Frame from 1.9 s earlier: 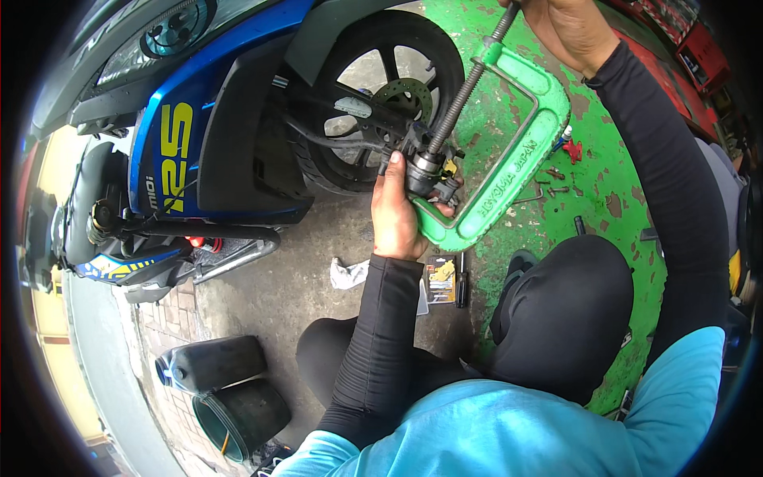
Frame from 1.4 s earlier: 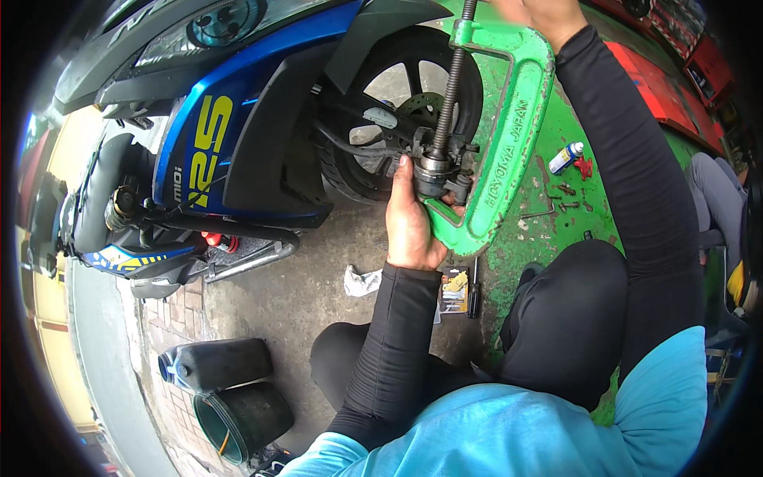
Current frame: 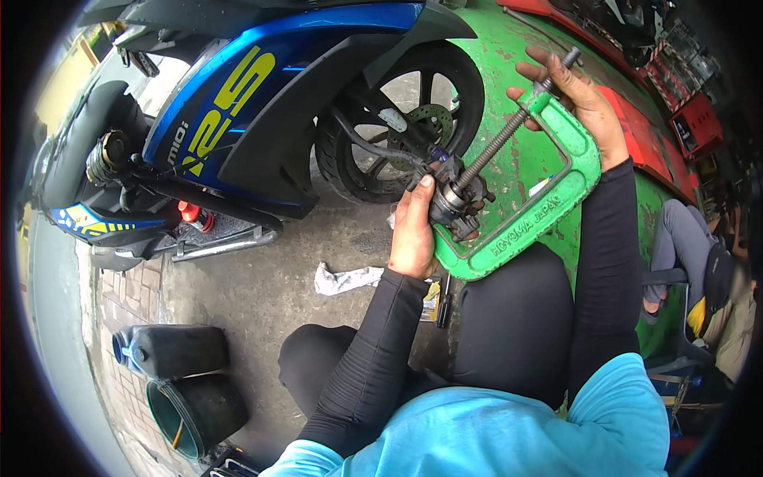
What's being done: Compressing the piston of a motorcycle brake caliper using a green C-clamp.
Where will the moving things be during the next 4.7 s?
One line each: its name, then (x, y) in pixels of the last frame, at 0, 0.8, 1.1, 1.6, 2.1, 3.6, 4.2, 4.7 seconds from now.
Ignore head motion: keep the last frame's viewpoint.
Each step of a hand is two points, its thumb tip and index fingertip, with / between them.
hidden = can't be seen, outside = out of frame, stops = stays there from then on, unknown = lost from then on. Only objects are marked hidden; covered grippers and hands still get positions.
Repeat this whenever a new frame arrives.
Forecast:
green C-clamp: (528, 229) (525, 229) (516, 234) (512, 230) (512, 234) (517, 232) stops
left hand: (422, 176)/(452, 170) (426, 180)/(435, 163) (416, 183)/(434, 165) (417, 178)/(432, 158) (417, 176)/(434, 154) (423, 177)/(437, 158) (426, 177)/(439, 156) (426, 178)/(439, 151)
right hand: (558, 59)/(525, 54) (574, 94)/(552, 91) (569, 94)/(541, 73) (567, 81)/(530, 56) (569, 83)/(536, 70) (580, 93)/(542, 77) (571, 75)/(546, 77) (573, 76)/(534, 60)

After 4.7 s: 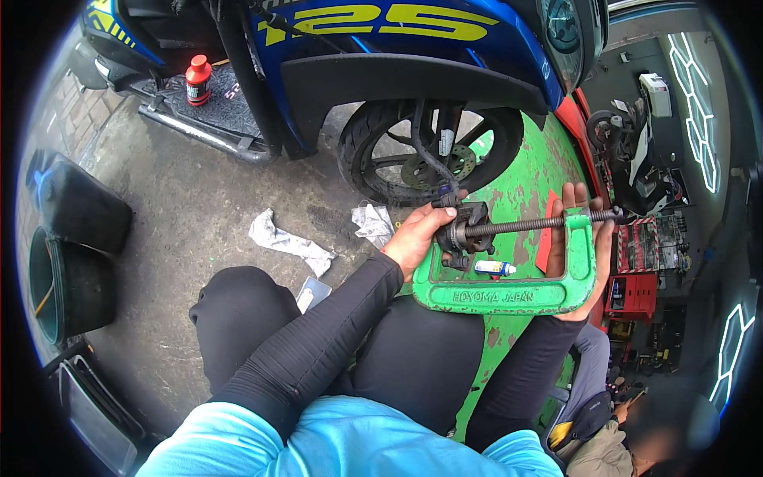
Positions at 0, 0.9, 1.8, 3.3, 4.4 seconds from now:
green C-clamp: (503, 296) (489, 303) (500, 296) (491, 275) (494, 240)
black brake caliper: (463, 231) (454, 228) (459, 224) (454, 234) (445, 221)
left hand: (451, 210)/(466, 194) (436, 206)/(457, 188) (450, 206)/(459, 192) (456, 206)/(459, 209) (433, 195)/(453, 205)
right hand: (611, 225)/(595, 195) (592, 215)/(582, 181) (600, 266)/(619, 209) (554, 174)/(554, 187) (554, 148)/(543, 137)

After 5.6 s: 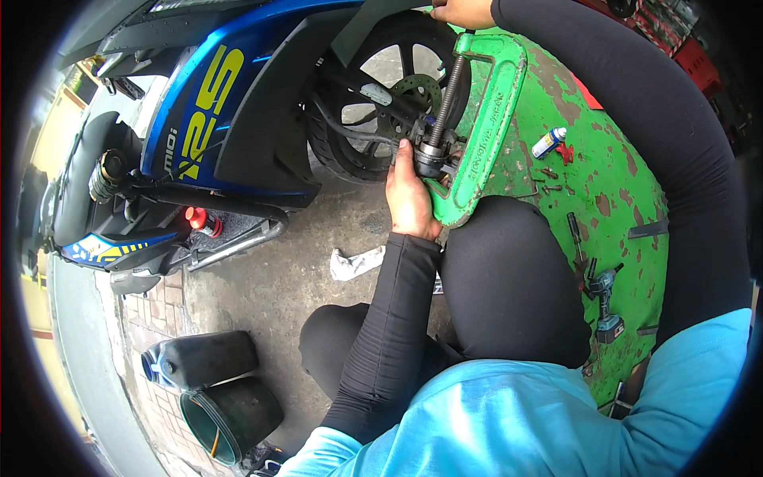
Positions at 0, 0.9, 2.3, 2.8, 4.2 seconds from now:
green C-clamp: (489, 134) (502, 136) (516, 196) (510, 189) (522, 194)
left hand: (403, 144)/(430, 137) (402, 140)/(427, 136) (391, 134)/(422, 109) (400, 138)/(418, 115) (400, 132)/(419, 105)
right hand: (437, 14)/(449, 15) (431, 5)/(442, 22) (485, 86)/(478, 54) (471, 80)/(441, 58) (481, 81)/(453, 57)

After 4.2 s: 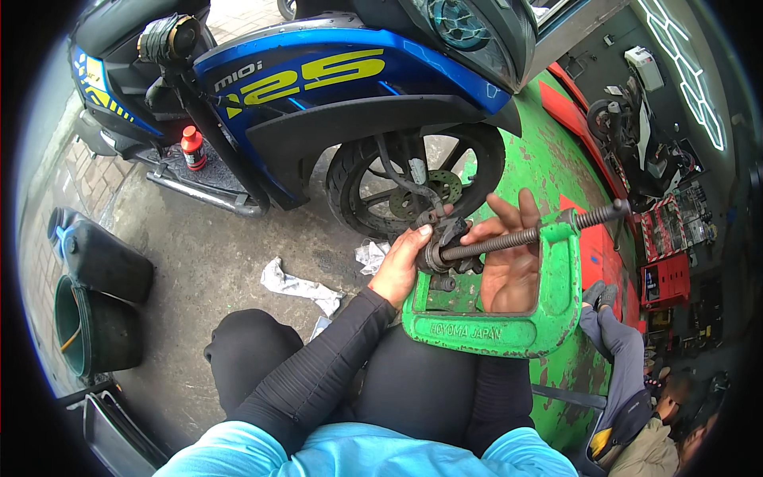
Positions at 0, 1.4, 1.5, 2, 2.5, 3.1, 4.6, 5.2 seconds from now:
right hand: (526, 247)/(518, 212) (519, 242)/(526, 210) (511, 250)/(524, 210) (507, 242)/(512, 186) (501, 239)/(504, 205) (501, 249)/(503, 212) (516, 251)/(528, 229) (526, 261)/(530, 205)

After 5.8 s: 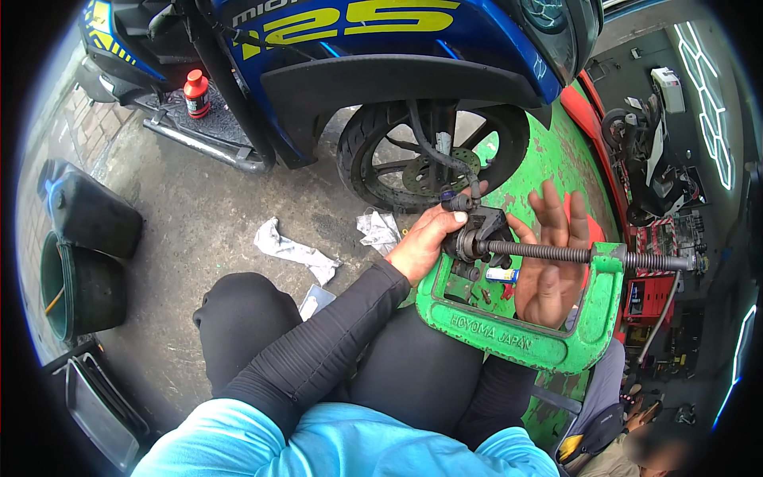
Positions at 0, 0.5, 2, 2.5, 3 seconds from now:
right hand: (559, 253)/(575, 200) (555, 259)/(572, 196) (660, 257)/(650, 178) (661, 243)/(653, 197) (659, 245)/(656, 200)

